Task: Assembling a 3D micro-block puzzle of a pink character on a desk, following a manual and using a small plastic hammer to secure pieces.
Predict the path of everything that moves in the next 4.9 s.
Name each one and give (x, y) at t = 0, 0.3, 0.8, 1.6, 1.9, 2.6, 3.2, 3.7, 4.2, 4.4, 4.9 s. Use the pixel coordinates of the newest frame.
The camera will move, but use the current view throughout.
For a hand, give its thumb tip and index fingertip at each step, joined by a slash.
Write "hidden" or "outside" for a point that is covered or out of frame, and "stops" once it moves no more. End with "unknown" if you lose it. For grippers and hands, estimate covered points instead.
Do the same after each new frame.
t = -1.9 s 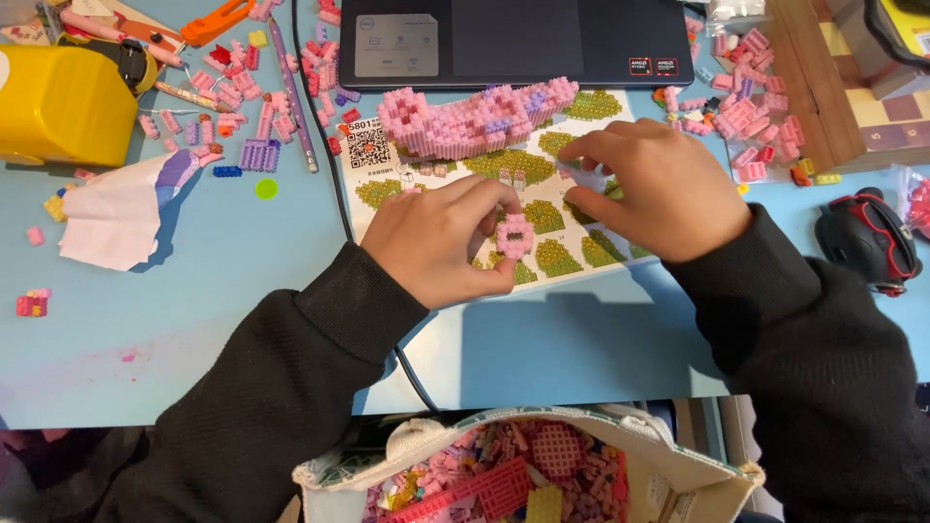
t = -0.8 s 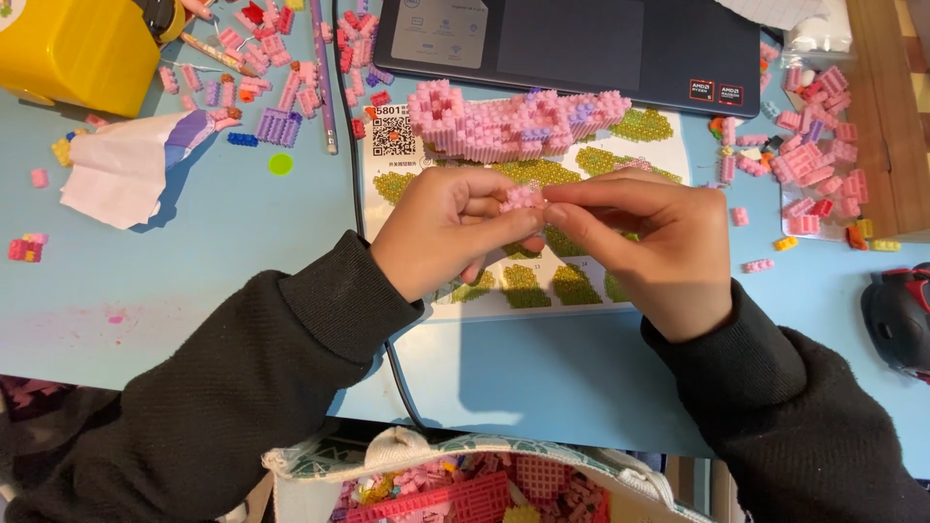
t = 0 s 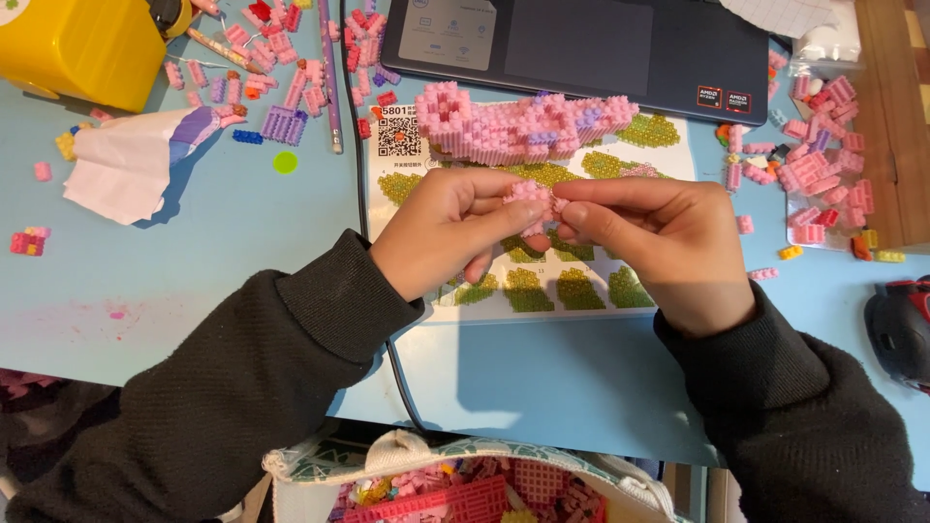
small pink block ring: (533, 205) (533, 202) (529, 207) (532, 215) (531, 218) (526, 218) (526, 215) (529, 221) (529, 224) (530, 221) (546, 242)
left hand: (539, 202)/(561, 214) (536, 207)/(557, 216) (536, 207)/(555, 215) (547, 228)/(531, 253) (543, 232)/(478, 248) (538, 234)/(538, 228) (539, 226)/(533, 219) (539, 234)/(543, 222) (538, 235)/(546, 219) (539, 235)/(546, 216) (535, 241)/(558, 246)
right hand: (571, 213)/(560, 190) (573, 208)/(560, 189) (565, 209)/(554, 192) (565, 227)/(559, 210) (557, 229)/(560, 216) (556, 232)/(561, 217) (558, 225)/(565, 216) (558, 231)/(565, 215) (559, 229)/(562, 212) (561, 225)/(565, 210) (666, 308)/(686, 257)

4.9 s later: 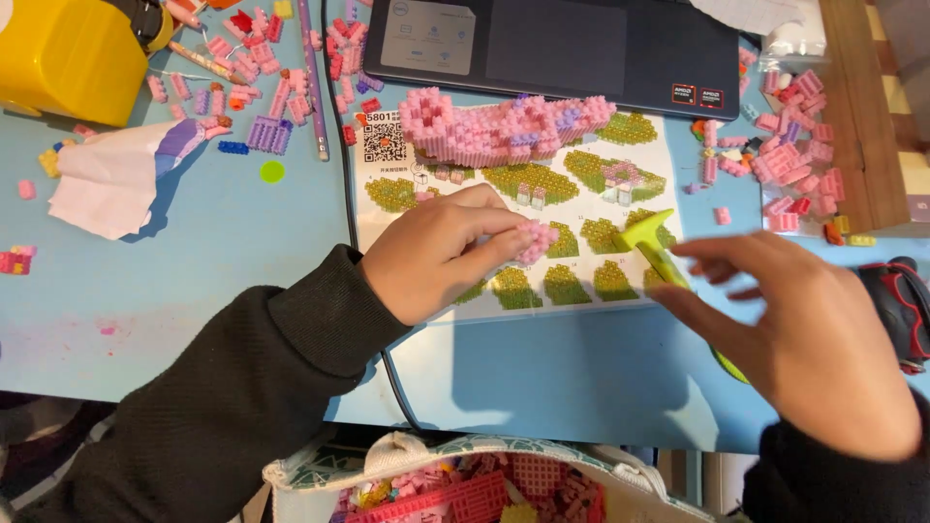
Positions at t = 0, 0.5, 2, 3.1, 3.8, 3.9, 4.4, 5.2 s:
small pink block ring: (533, 240) (529, 278) (535, 271) (405, 99) (420, 114) stops
large pink micro-block model: (504, 129) (504, 129) (504, 129) (482, 135) (494, 134) (492, 133) (505, 133) (497, 132)
lime green plastic hammer: (680, 288) (689, 315) (688, 291) hidden hidden (619, 252) stops
left hand: (522, 239)/(545, 243) (530, 308)/(528, 246) (523, 283)/(534, 241) (400, 131)/(405, 72) (413, 136)/(418, 89) (415, 137)/(418, 88) (418, 138)/(421, 88) (422, 148)/(414, 98)
right hand: (652, 298)/(668, 249) (729, 398)/(747, 388) (737, 365)/(734, 329) (503, 120)/(481, 93) (601, 75)/(577, 41) (636, 58)/(609, 16) (692, 39)/(652, 17) (568, 99)/(536, 41)

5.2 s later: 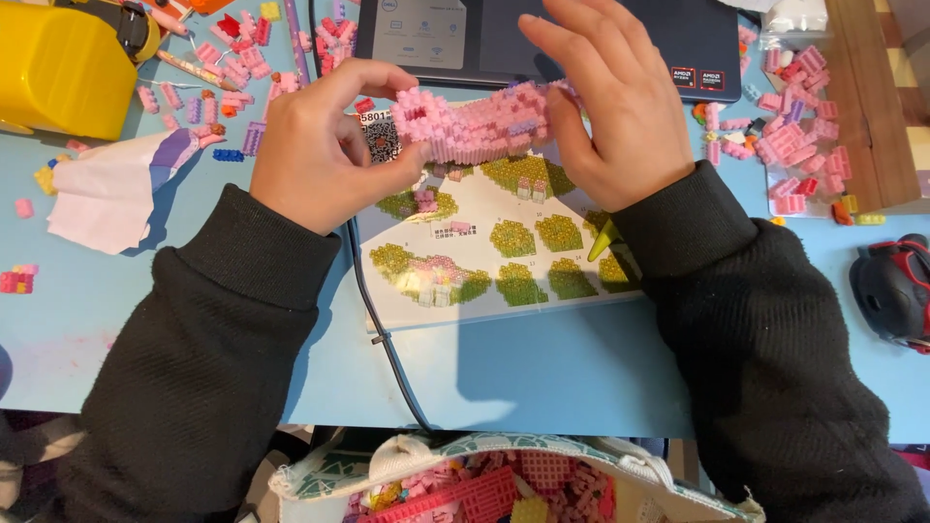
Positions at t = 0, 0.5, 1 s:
small pink block ring: (417, 112) (416, 110) (464, 157)
large pink micro-block model: (494, 123) (489, 130) (540, 175)
left hand: (419, 143)/(409, 93) (421, 146)/(413, 90) (461, 196)/(465, 132)
right hand: (565, 86)/(530, 28) (550, 95)/(530, 87) (562, 94)/(541, 81)

